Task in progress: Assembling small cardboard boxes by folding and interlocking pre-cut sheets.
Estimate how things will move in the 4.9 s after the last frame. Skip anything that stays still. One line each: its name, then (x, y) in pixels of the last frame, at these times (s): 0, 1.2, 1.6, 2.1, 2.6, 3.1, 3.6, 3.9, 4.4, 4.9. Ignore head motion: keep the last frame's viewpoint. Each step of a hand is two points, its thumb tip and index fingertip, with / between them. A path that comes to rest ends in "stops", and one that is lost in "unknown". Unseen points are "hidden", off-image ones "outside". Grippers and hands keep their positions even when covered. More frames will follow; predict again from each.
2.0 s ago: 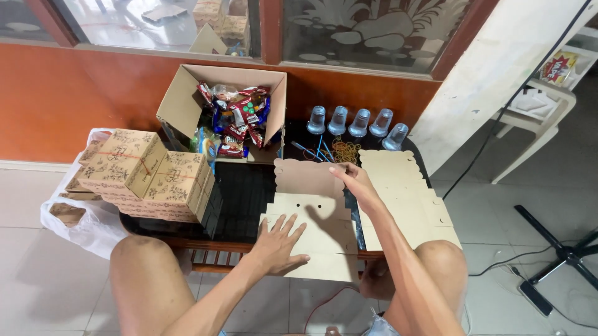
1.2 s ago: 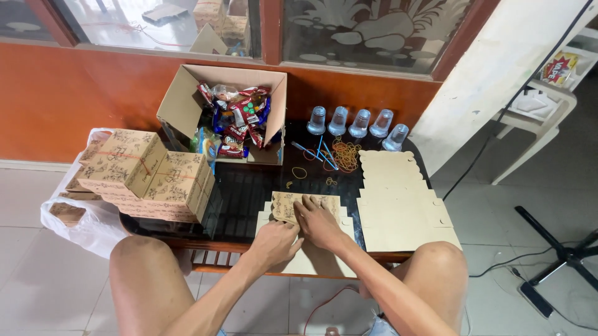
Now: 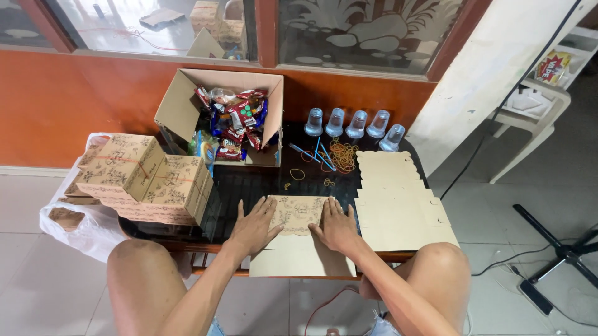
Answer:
pre-cut cardboard box sheet: (302, 233) (298, 234) (295, 235) (295, 233) (298, 235) (309, 226) (313, 238) (312, 251) (317, 199) (326, 209)
left hand: (284, 224)/(276, 204) (278, 217)/(285, 205) (279, 217)/(287, 209) (277, 212)/(284, 205) (274, 207)/(278, 200) (286, 199)/(283, 172) (271, 192)/(263, 166) (241, 176)/(248, 170) (250, 184)/(241, 166) (287, 273)/(290, 220)
right hand: (309, 224)/(326, 203) (306, 215)/(304, 208) (295, 214)/(291, 208) (324, 205)/(325, 207) (309, 207)/(305, 195) (336, 192)/(335, 176) (345, 204)/(330, 204) (329, 213)/(314, 219) (373, 174)/(371, 169) (384, 195)/(387, 174)

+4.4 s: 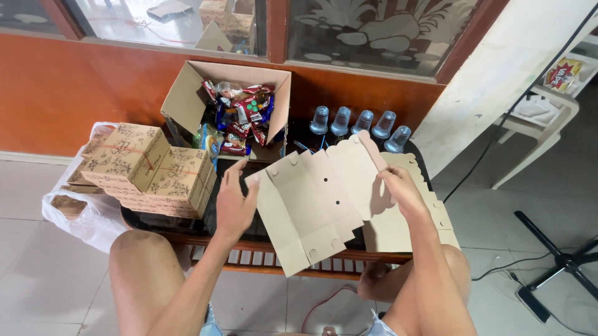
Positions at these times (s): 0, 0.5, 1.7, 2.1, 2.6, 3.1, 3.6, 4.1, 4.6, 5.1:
pre-cut cardboard box sheet: (320, 198) (329, 207) (329, 203) (330, 202) (329, 202) (327, 198) (330, 198) stops
left hand: (255, 179)/(247, 161) (288, 270)/(293, 218) (289, 220)/(281, 197) (291, 217)/(280, 199) (273, 216)/(263, 197) (285, 232)/(289, 224) (288, 233)/(295, 218) (296, 238)/(301, 225) stops
right hand: (378, 175)/(376, 170) (388, 196)/(392, 175) (310, 254)/(296, 221) (308, 253)/(295, 223) (315, 253)/(295, 224) (314, 223)/(311, 207) (307, 214)/(310, 196) (302, 220)/(309, 198) (309, 220)/(322, 191) (333, 221)/(345, 195)

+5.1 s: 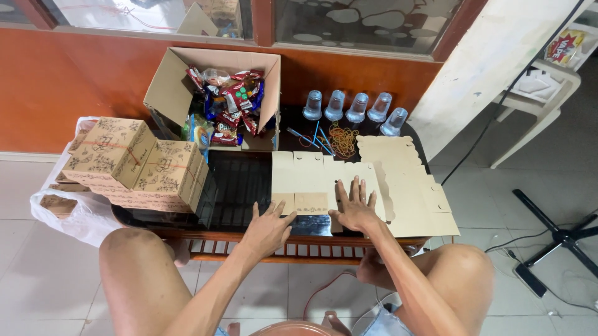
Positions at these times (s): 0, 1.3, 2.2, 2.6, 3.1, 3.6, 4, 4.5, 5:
pre-cut cardboard box sheet: (326, 187) (311, 193) (312, 192) (311, 192) (288, 194) stops
left hand: (290, 228)/(296, 215) (299, 237)/(297, 227) (302, 248)/(311, 226) (304, 250)/(310, 227) (287, 246)/(284, 228) (303, 255)/(310, 224) (306, 256)/(314, 220) stops
right hand: (328, 209)/(340, 182) (318, 219)/(322, 194) (323, 219)/(329, 192) (331, 219)/(333, 195) (330, 239)/(331, 217) (334, 232)/(333, 220) (337, 224)/(338, 216) (330, 234)/(329, 220) (312, 251)/(318, 223)

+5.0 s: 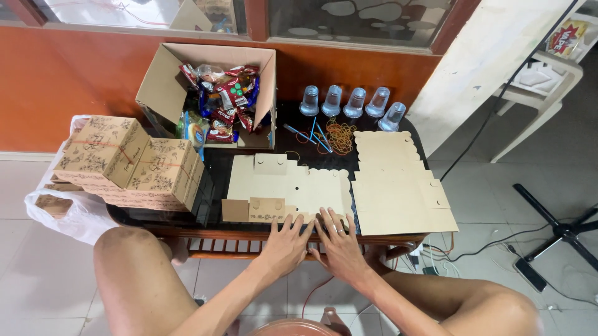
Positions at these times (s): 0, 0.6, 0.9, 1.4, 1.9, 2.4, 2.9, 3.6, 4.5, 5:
pre-cut cardboard box sheet: (288, 190) (287, 190) (287, 190) (286, 191) (287, 190) (288, 190) (288, 190) (294, 184) (330, 167) (311, 180)
left hand: (307, 250)/(313, 219) (303, 252)/(311, 220) (305, 253)/(311, 221) (304, 255)/(311, 224) (304, 255)/(311, 223) (304, 255)/(312, 223) (304, 254)/(312, 222) (307, 236)/(316, 205) (283, 195)/(272, 163) (279, 177)/(278, 161)
right hand: (309, 247)/(315, 220) (330, 242)/(337, 220) (341, 239)/(337, 224) (349, 232)/(341, 209) (347, 220)/(343, 204) (347, 216)/(356, 198) (343, 222)/(355, 212) (352, 190)/(357, 190) (388, 128)/(394, 125) (348, 136)/(351, 129)

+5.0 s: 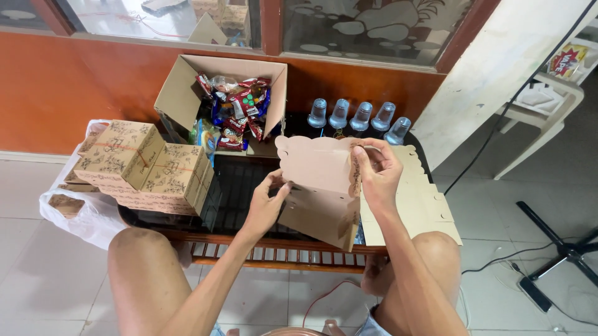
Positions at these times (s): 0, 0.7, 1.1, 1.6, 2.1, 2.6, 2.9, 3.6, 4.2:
pre-cut cardboard box sheet: (320, 189) (337, 220) (347, 233) (359, 224) (383, 213) (364, 210) (330, 211) (306, 204) (304, 207)
small cardboard scrap: hidden hidden hidden (311, 229) (318, 188) hidden hidden hidden hidden
left hand: (288, 186)/(288, 170) (305, 218)/(310, 216) (315, 226)/(313, 226) (308, 221)/(307, 222) (319, 184)/(318, 184) (336, 163)/(339, 171) (293, 184)/(294, 181) (261, 208)/(255, 196) (255, 236)/(256, 202)
right hand: (357, 148)/(360, 142) (370, 157)/(372, 150) (382, 177)/(384, 171) (394, 181)/(395, 174) (419, 166)/(421, 160) (374, 162)/(373, 154) (350, 161)/(353, 148) (296, 226)/(291, 205) (271, 242)/(265, 216)

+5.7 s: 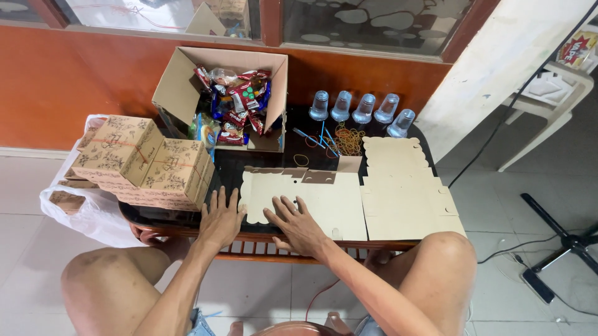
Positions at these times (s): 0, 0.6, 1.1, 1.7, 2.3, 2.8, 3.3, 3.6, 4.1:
left hand: (242, 209)/(235, 191) (240, 208)/(236, 192) (231, 212)/(235, 192) (244, 222)/(242, 193) (254, 216)/(242, 194) (256, 206)/(245, 192) (257, 207)/(246, 188) (252, 202)/(237, 183) (249, 201)/(238, 185)

